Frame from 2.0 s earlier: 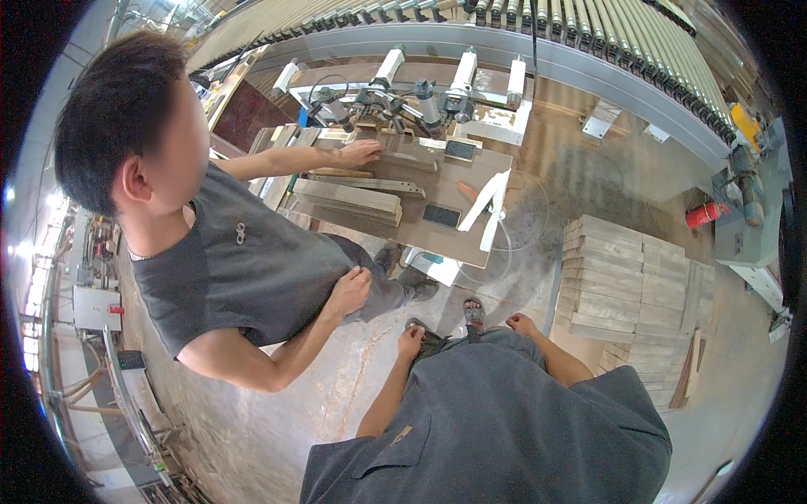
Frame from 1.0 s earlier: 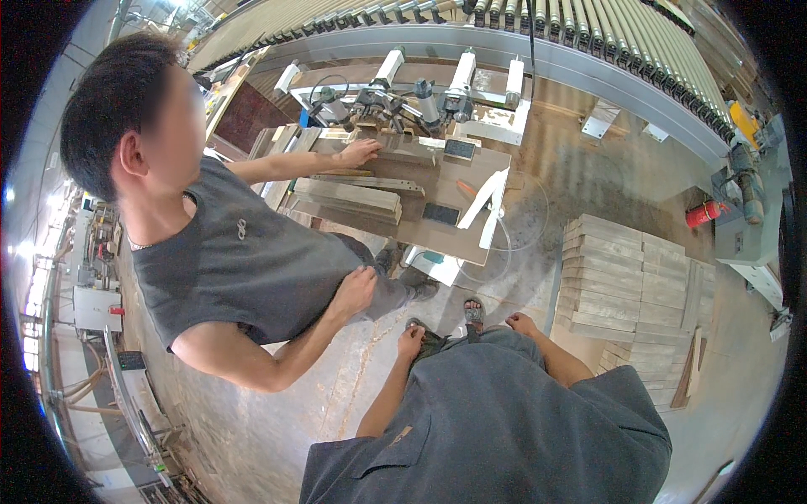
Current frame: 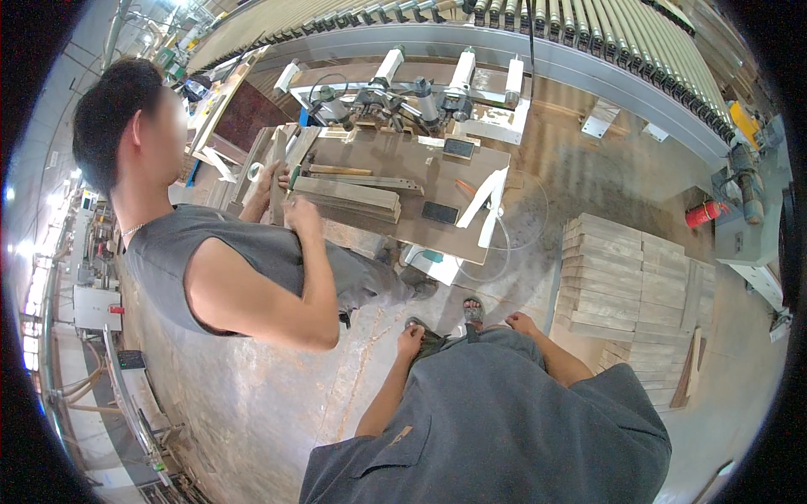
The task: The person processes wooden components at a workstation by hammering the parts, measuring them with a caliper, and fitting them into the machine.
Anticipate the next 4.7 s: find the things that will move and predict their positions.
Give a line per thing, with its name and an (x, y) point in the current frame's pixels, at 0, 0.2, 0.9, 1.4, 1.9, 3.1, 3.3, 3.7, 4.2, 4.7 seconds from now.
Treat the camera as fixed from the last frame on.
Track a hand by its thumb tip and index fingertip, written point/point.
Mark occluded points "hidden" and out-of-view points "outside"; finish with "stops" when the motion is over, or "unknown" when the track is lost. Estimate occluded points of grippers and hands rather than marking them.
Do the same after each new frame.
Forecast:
wooden slat: (277, 176) (272, 171) (264, 150) (250, 149) (251, 151) (259, 146) (260, 146) (268, 140) (283, 140) (304, 134)
metal caliper: hidden hidden (306, 322) (332, 165) (284, 73) (294, 67) (298, 67) (311, 64) (323, 62) (328, 64)
left hand: (422, 328)/(422, 329) (422, 327)/(422, 329) (423, 326)/(422, 328) (422, 325)/(419, 328) (423, 324)/(421, 327) (421, 325)/(420, 327) (419, 325)/(419, 327) (411, 323)/(412, 326) (387, 331)/(388, 336) (381, 345)/(380, 345)
right hand: (505, 319)/(509, 318) (505, 319)/(510, 318) (506, 320)/(509, 319) (505, 319)/(508, 318) (506, 317)/(510, 318) (505, 316)/(509, 317) (505, 319)/(507, 320) (500, 320)/(503, 320) (480, 323)/(483, 324) (440, 339)/(452, 332)

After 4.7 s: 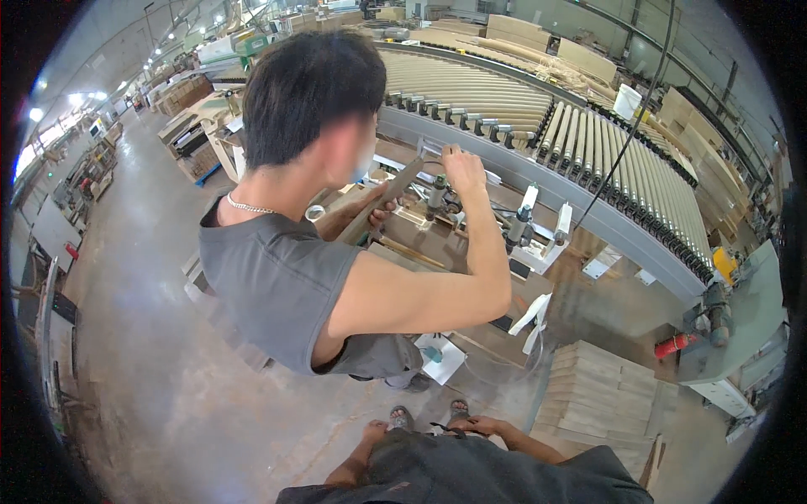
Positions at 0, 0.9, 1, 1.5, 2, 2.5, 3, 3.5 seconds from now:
wooden slat: (381, 202) (393, 194) (396, 194) (401, 191) (399, 191) (400, 192) (399, 190) hidden

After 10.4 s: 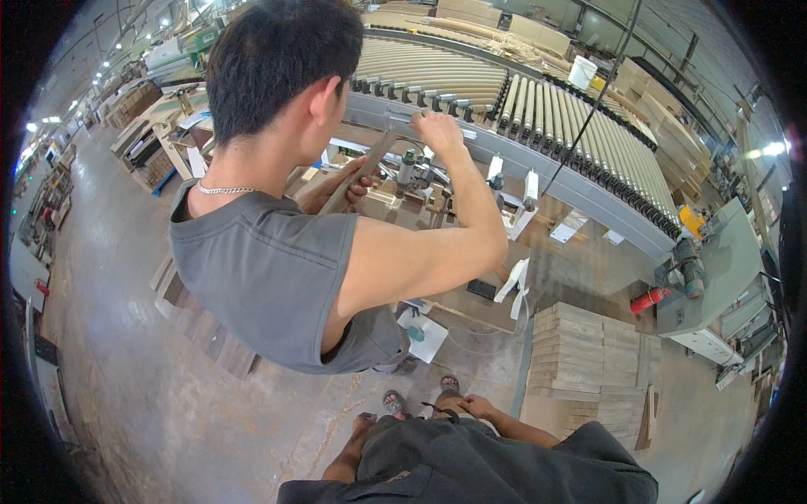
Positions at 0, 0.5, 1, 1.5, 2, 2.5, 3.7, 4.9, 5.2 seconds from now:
wooden slat: (359, 173) (356, 176) (354, 181) (360, 181) (353, 185) (347, 184) (317, 192) (323, 183) (322, 183)
metal caliper: (407, 118) (406, 120) (407, 122) (412, 125) (408, 130) (400, 131) (373, 130) stops
left hand: (377, 415)/(372, 416) (377, 416)/(373, 417) (375, 419)/(370, 419) (375, 413)/(371, 414) (374, 414)/(370, 415) (371, 413)/(368, 414) (399, 406)/(392, 406) (384, 402)/(382, 403) (386, 402)/(383, 402)
right hand: (457, 404)/(462, 404) (462, 398)/(465, 397) (473, 383)/(477, 381) (466, 398)/(470, 399) (463, 402)/(467, 403) (454, 394)/(458, 397) (482, 398)/(481, 396) (462, 390)/(464, 389) (464, 390)/(465, 390)

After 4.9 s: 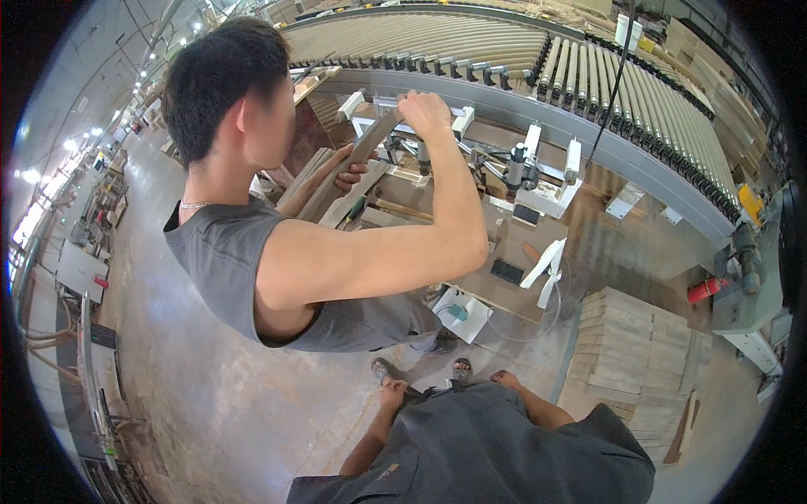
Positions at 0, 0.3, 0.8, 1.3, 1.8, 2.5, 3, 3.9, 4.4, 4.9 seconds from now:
metal caliper: (398, 102) (399, 102) (399, 98) (403, 101) (410, 101) (407, 102) (403, 100) (405, 101) (404, 97) (376, 146)

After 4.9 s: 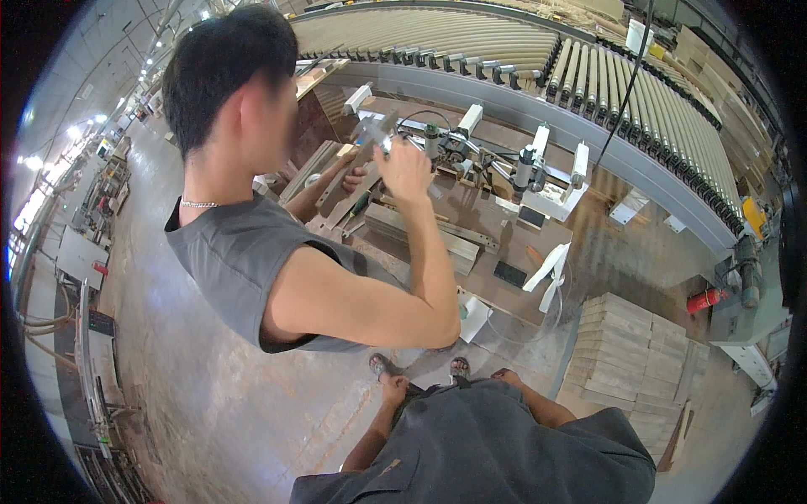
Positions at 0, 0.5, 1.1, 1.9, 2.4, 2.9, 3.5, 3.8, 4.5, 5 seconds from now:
metal caliper: (382, 141) (354, 168) (360, 155) (365, 148) stops

